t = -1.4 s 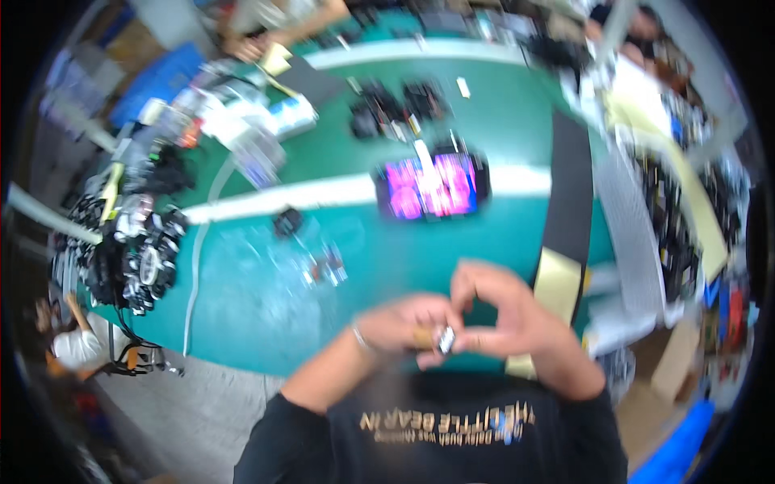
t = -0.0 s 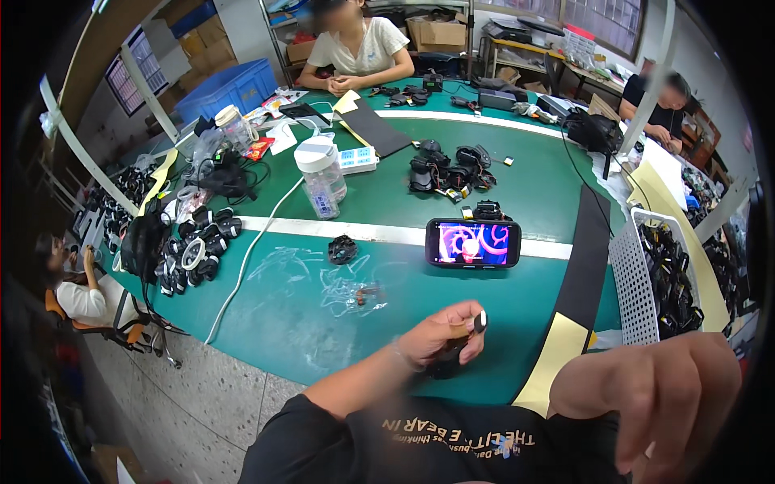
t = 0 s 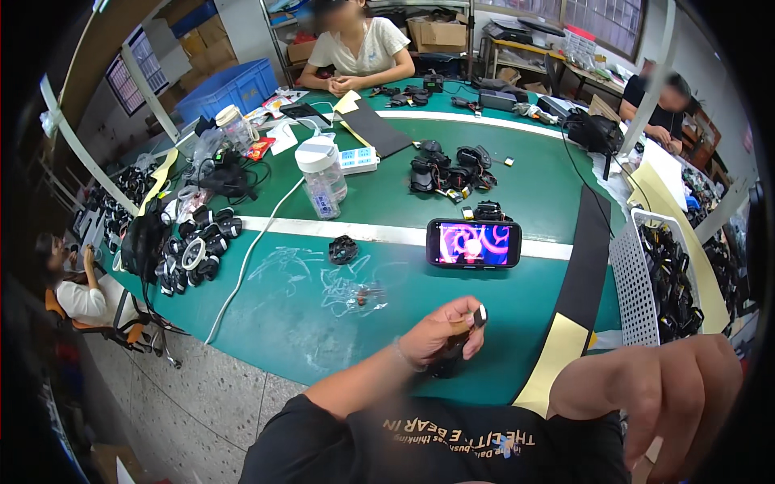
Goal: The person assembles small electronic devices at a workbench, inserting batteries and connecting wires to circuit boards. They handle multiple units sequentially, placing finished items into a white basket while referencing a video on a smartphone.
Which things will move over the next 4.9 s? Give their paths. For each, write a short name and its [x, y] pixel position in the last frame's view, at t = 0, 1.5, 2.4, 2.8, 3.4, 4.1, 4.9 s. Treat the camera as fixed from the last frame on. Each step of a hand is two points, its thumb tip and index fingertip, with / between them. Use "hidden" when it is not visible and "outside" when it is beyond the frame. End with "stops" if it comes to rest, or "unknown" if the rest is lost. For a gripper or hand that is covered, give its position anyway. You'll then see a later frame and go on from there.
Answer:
black device housing with wired battery: [451, 348] [467, 310] [450, 297] [455, 299] [452, 299] [454, 298] [460, 304]
left hand: [473, 318]/[482, 322] [468, 316]/[468, 296] [456, 296]/[451, 285] [461, 302]/[452, 286] [462, 303]/[440, 287] [462, 304]/[460, 294] [464, 302]/[464, 290]

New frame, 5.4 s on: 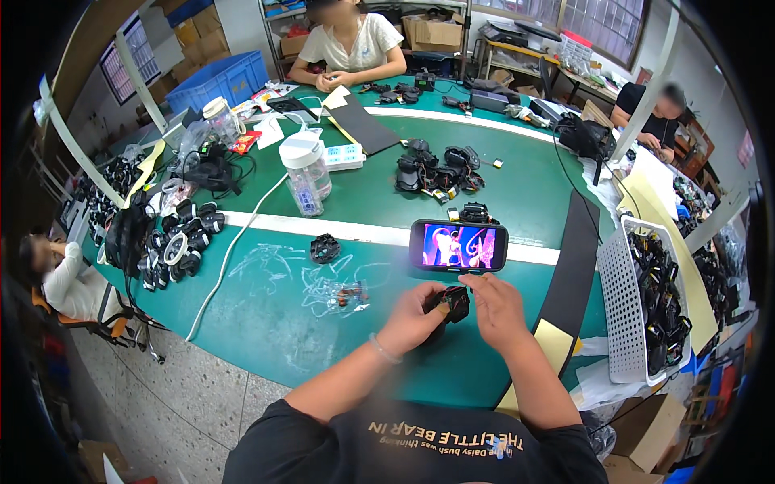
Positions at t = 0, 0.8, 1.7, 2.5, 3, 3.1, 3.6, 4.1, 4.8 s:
black device housing with wired battery: [449, 306] [449, 306] [443, 301] [453, 313] [452, 315] [452, 317] [452, 320] [452, 322] [443, 319]
left hand: [449, 304]/[450, 293] [452, 305]/[450, 295] [456, 306]/[454, 292] [458, 312]/[452, 301] [458, 313]/[452, 304] [459, 314]/[452, 306] [460, 319]/[452, 311] [453, 317]/[447, 310] [448, 310]/[454, 300]
right hand: [476, 293]/[465, 278] [471, 296]/[465, 289] [459, 287]/[458, 275] [465, 312]/[468, 302] [463, 311]/[467, 306] [464, 310]/[465, 303] [464, 312]/[465, 304] [465, 309]/[468, 304] [463, 299]/[464, 295]

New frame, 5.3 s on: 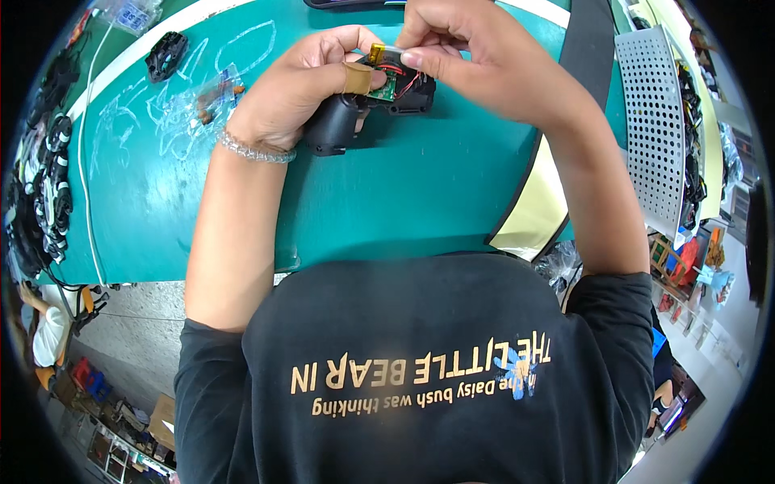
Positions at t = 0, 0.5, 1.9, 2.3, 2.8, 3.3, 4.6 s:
black device housing with wired battery: [381, 92] [405, 89] [531, 162] [536, 202] [486, 165] [427, 100] [497, 194]
left hand: [385, 79]/[380, 68] [403, 88]/[395, 65] [509, 172]/[517, 143] [488, 178]/[528, 165] [469, 180]/[458, 127] [413, 91]/[410, 67] [448, 177]/[492, 172]
right hand: [415, 59]/[421, 52] [421, 63]/[431, 61] [530, 176]/[520, 152] [509, 240]/[560, 185] [487, 222]/[505, 136] [496, 99]/[406, 100] [508, 183]/[530, 173]

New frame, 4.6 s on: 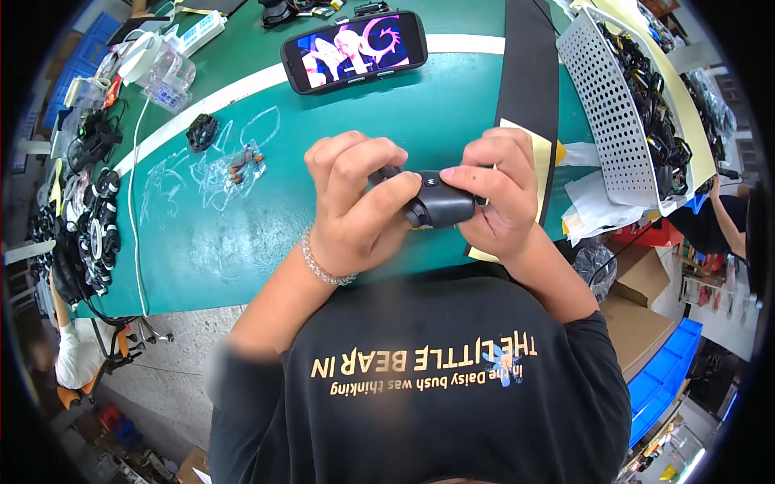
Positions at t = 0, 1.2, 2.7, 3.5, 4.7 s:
black device housing with wired battery: [434, 200] [415, 158] [382, 154] [659, 65] hidden
left hand: [400, 198]/[414, 181] [403, 157]/[398, 149] [372, 145]/[374, 135] [379, 151]/[382, 147] [281, 396]/[166, 319]
right hand: [447, 192]/[450, 176] [418, 159]/[423, 150] [376, 172]/[380, 136] [670, 63]/[655, 52] [679, 158]/[691, 158]

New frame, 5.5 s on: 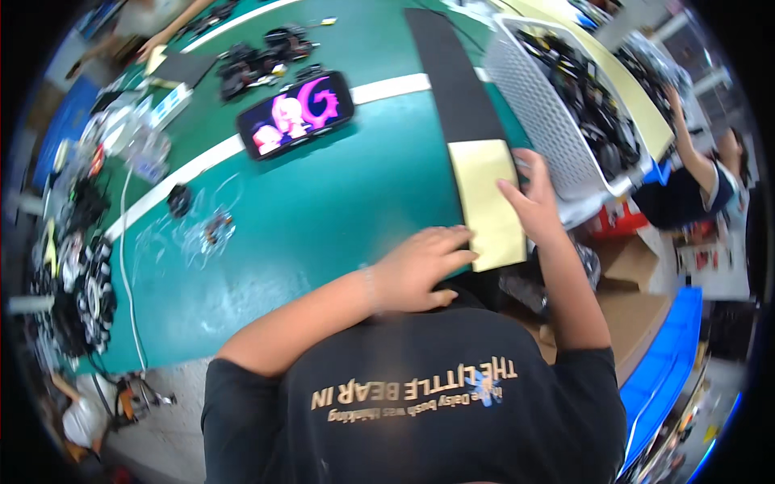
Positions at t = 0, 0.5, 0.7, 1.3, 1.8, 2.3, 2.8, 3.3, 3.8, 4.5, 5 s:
black device housing with wired battery: [309, 73] [309, 73] [309, 73] [331, 56] [325, 32] [373, 173] [351, 181] [324, 200] [336, 221] [336, 202] [335, 204]
black foam strip with yellow backing: [470, 123] [500, 138] [488, 124] stops
left hand: [450, 293]/[475, 255] [412, 254]/[420, 225] [381, 242]/[384, 225] [387, 236]/[395, 221] [337, 197]/[358, 181] [355, 209]/[366, 187] [335, 193]/[331, 181] [313, 195]/[302, 180] [340, 199]/[332, 188] [332, 192]/[329, 187] [329, 193]/[322, 189]
right hand: [501, 182]/[517, 153] [550, 200]/[553, 175] [449, 116]/[451, 90] [317, 63]/[317, 50] [313, 6]/[310, 9] [365, 160]/[364, 128] [359, 187]/[358, 154] [334, 191]/[315, 175] [335, 196]/[315, 193] [356, 172]/[350, 165] [346, 172]/[347, 163]

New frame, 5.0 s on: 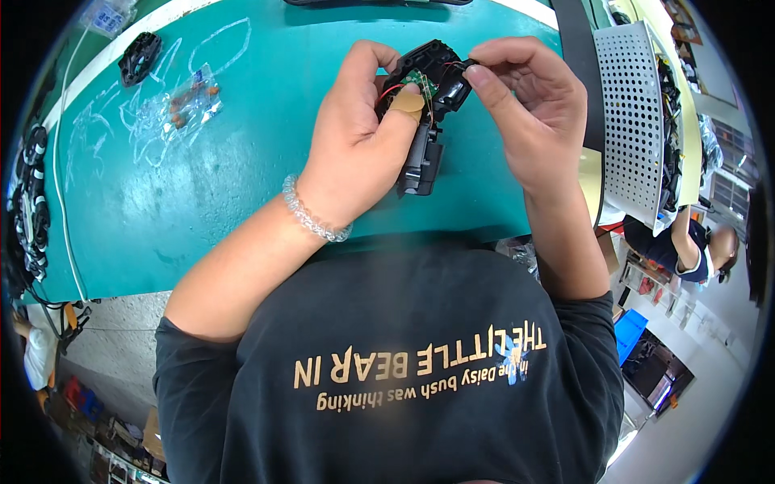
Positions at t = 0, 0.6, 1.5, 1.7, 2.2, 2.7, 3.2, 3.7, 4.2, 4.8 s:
black device housing with wired battery: [426, 111] [430, 115] [457, 139] [454, 139] [433, 120] [395, 116] [387, 119] [396, 133] [366, 97] [374, 110]
left hand: [418, 90]/[401, 78] [419, 101]/[400, 80] [423, 144]/[445, 111] [423, 142]/[422, 105] [413, 116]/[394, 83] [374, 92]/[352, 66] [369, 101]/[358, 76] [377, 115]/[366, 86] [358, 72]/[349, 50] [360, 86]/[354, 68]
right hand: [468, 77]/[475, 66] [460, 73]/[471, 68] [487, 131]/[470, 108] [474, 129]/[464, 99] [438, 79]/[469, 66] [406, 84]/[420, 59] [441, 69]/[414, 92] [459, 85]/[424, 106] [385, 77]/[409, 59] [376, 78]/[397, 59]

